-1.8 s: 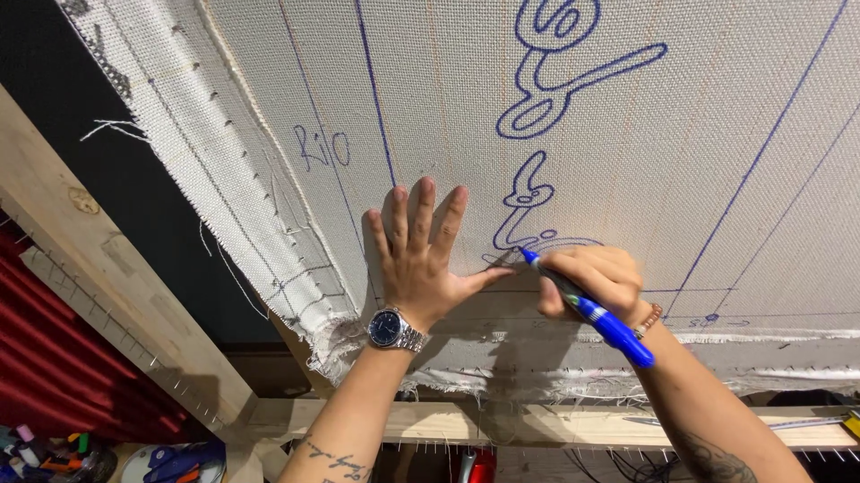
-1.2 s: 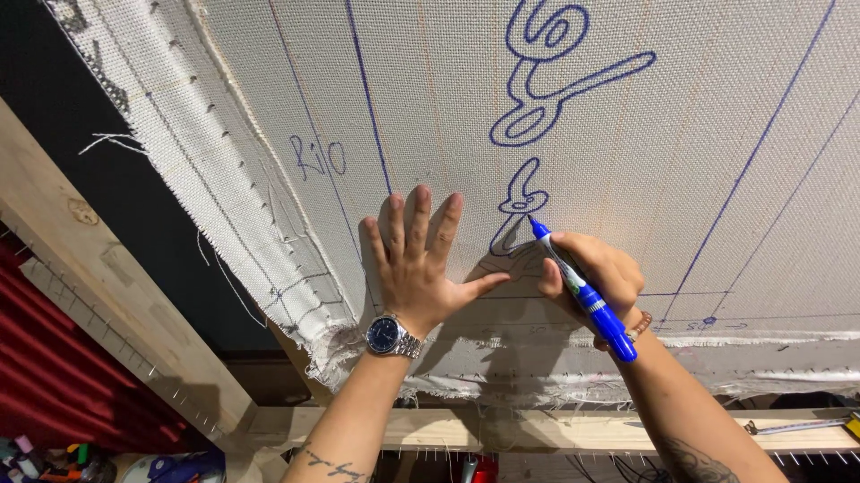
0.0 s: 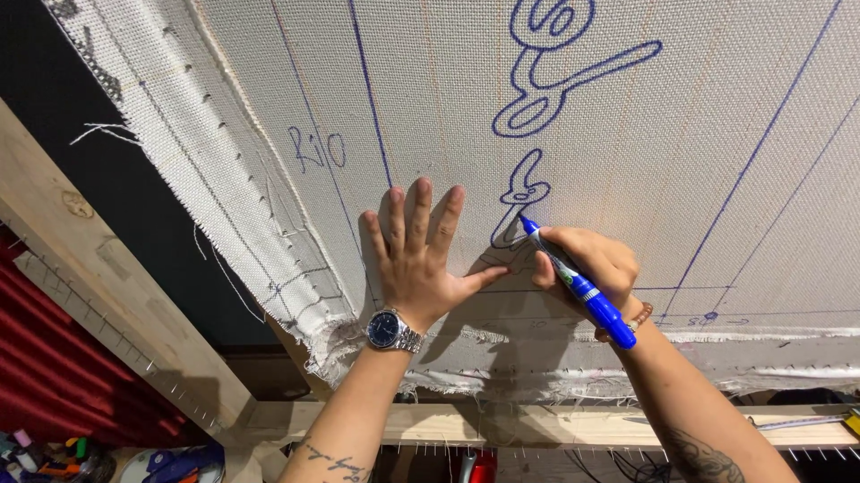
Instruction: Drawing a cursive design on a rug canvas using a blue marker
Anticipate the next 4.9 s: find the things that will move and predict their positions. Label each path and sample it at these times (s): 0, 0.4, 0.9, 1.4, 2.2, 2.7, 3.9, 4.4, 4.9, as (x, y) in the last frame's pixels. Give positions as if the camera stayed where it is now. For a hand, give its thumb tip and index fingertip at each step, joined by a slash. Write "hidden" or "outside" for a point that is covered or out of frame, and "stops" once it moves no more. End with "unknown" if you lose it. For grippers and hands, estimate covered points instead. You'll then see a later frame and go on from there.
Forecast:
blue marker: (576, 280) (572, 287) (570, 293) (574, 298) (591, 298) (597, 298) (573, 325) (571, 319) (569, 315)
left hand: (507, 268)/(460, 188) (506, 268)/(460, 188) (505, 268)/(460, 189) (507, 270)/(460, 188) (507, 269)/(459, 189) (508, 270)/(459, 189) (475, 248)/(457, 192) stops
right hand: (537, 254)/(542, 238) (531, 263)/(532, 247) (528, 271)/(527, 256) (535, 275)/(535, 260) (552, 269)/(551, 254) (559, 269)/(558, 254) (541, 302)/(553, 280) (540, 291)/(553, 270) (542, 288)/(553, 267)

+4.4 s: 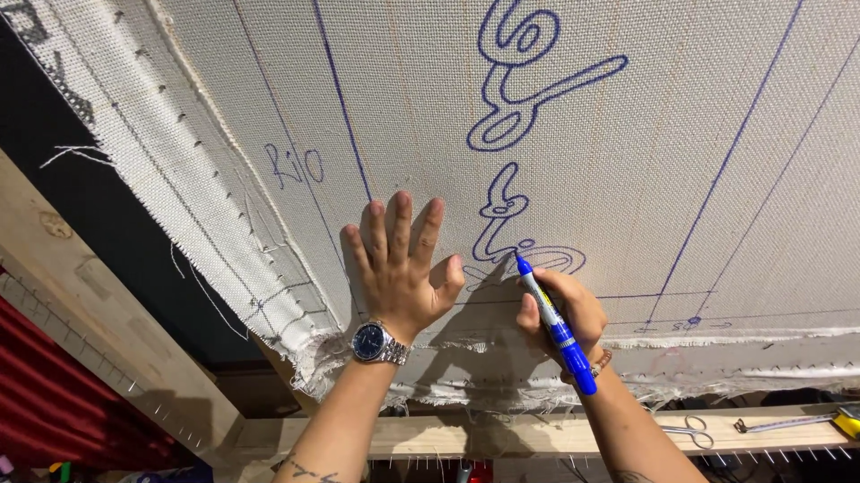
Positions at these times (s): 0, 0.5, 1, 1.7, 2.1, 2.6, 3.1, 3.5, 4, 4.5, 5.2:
blue marker: (555, 322) (553, 318) (554, 318) (548, 320) (547, 320) (544, 318) (546, 321) (571, 321) (566, 310) (572, 314) (564, 309)
right hand: (523, 296)/(536, 274) (525, 292)/(535, 272) (526, 293)/(535, 271) (514, 297)/(519, 278) (509, 296)/(513, 276) (510, 295)/(514, 275) (510, 295)/(512, 277) (542, 293)/(552, 274) (537, 280)/(547, 261) (541, 282)/(549, 266) (531, 276)/(537, 260)

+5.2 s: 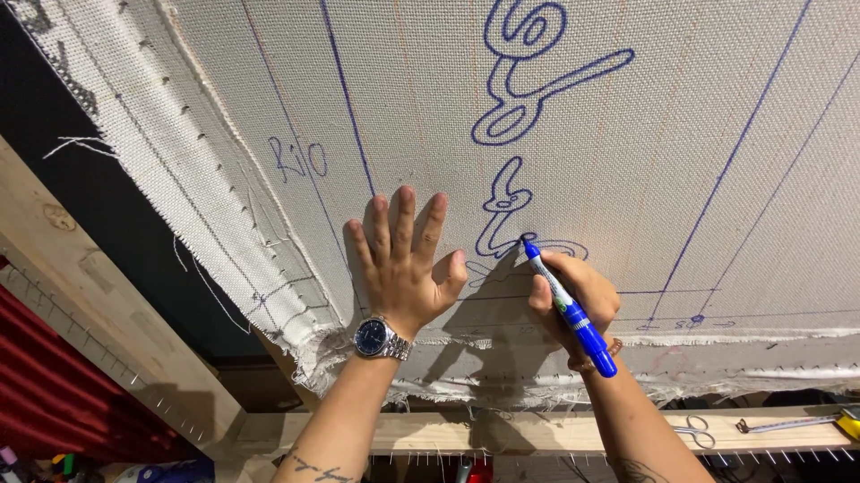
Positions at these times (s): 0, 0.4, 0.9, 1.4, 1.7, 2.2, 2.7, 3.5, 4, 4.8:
blue marker: (568, 306) (581, 311) (561, 356) (582, 362) (545, 341) (529, 349) (521, 347) (512, 347) (508, 347) (516, 350)
left hand: (460, 251)/(443, 195) (460, 251)/(442, 195) (459, 253)/(441, 197) (491, 304)/(443, 233) (491, 310)/(438, 236) (487, 311)/(440, 240) (483, 312)/(440, 241) (476, 312)/(441, 241) (470, 310)/(440, 241) (479, 309)/(439, 240)
right hand: (536, 273)/(542, 257) (550, 277)/(557, 260) (528, 330)/(534, 312) (543, 338)/(550, 317) (505, 323)/(509, 304) (504, 324)/(512, 305) (498, 321)/(509, 303) (485, 322)/(492, 305) (480, 324)/(485, 307) (488, 324)/(492, 307)

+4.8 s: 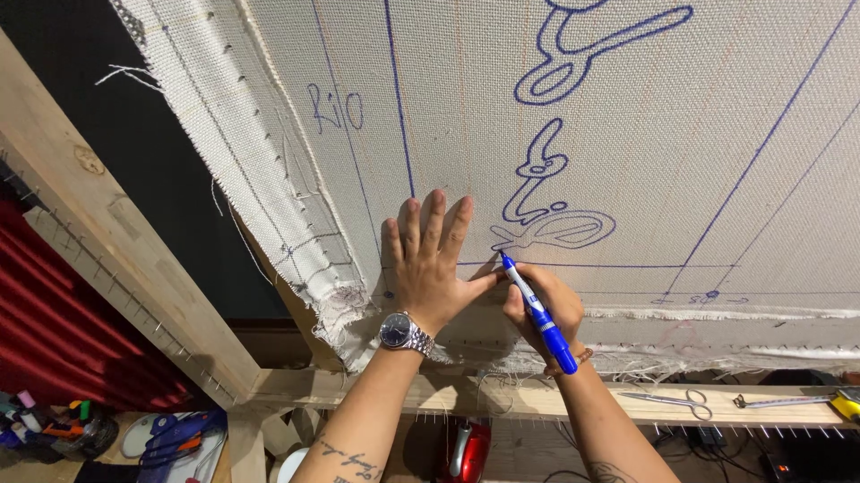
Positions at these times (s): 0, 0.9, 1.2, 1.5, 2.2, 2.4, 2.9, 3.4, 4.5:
blue marker: (537, 311) (547, 310) (549, 310) (553, 312) (557, 309) (557, 309) (555, 312) (549, 311) (566, 305)
right hand: (510, 286)/(515, 270) (524, 284)/(534, 268) (527, 285)/(539, 269) (532, 286)/(542, 271) (544, 282)/(554, 264) (542, 282)/(552, 264) (532, 284)/(544, 270) (527, 286)/(535, 270) (530, 283)/(535, 269)

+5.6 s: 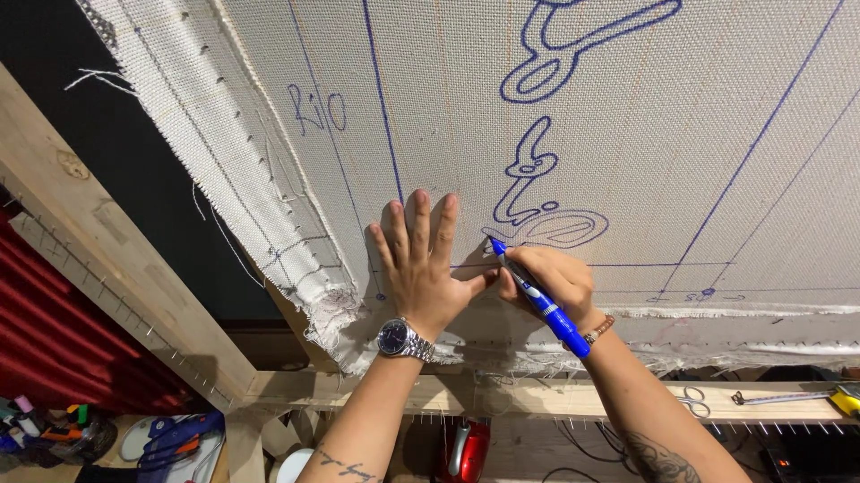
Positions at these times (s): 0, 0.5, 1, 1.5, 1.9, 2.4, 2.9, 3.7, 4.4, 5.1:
blue marker: (539, 297) (532, 291) (530, 288) (537, 290) (544, 293) (551, 296) stops
left hand: (499, 273)/(452, 199) (478, 276)/(455, 196) (494, 271)/(450, 197) (484, 276)/(452, 196) (495, 273)/(451, 196) stops
right hand: (500, 270)/(506, 256) (496, 267)/(498, 251) (496, 264)/(500, 246) (502, 266)/(507, 246) (511, 268)/(516, 251) (519, 268)/(522, 252) (529, 274)/(534, 261) (528, 273)/(533, 258) (532, 272)/(536, 259) (522, 272)/(527, 257)

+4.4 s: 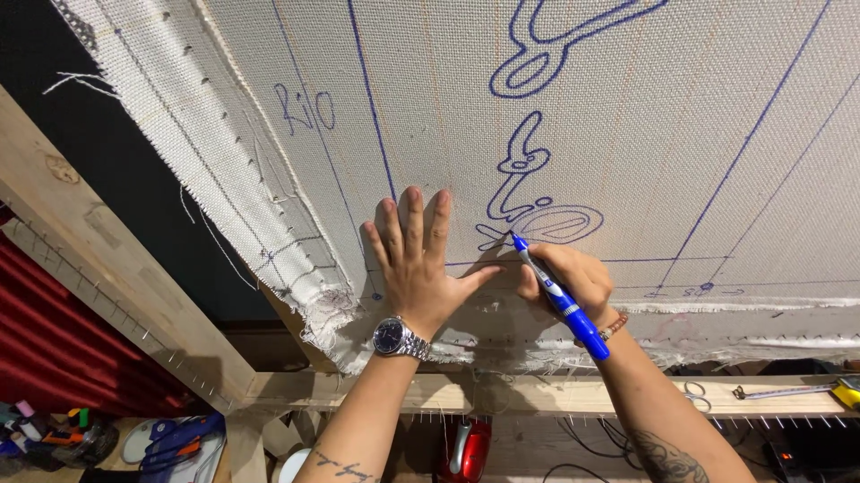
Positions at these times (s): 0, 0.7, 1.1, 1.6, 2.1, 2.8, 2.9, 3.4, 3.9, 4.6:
blue marker: (559, 295) (552, 296) (543, 291) (532, 286) (525, 284) (535, 292) (536, 293) (546, 296) (563, 307) (564, 289)
left hand: (498, 272)/(445, 194) (497, 272)/(445, 195) (488, 273)/(446, 193) (479, 275)/(446, 193) (475, 273)/(444, 193) (496, 270)/(443, 193) (498, 270)/(443, 193) (495, 270)/(443, 193) (501, 273)/(444, 195) (502, 265)/(445, 191)
right hand: (527, 269)/(531, 256) (517, 270)/(521, 254) (506, 267)/(512, 250) (494, 262)/(499, 245) (487, 263)/(490, 247) (497, 265)/(501, 252) (501, 266)/(503, 253) (509, 270)/(513, 256) (525, 284)/(531, 271) (525, 267)/(527, 252)

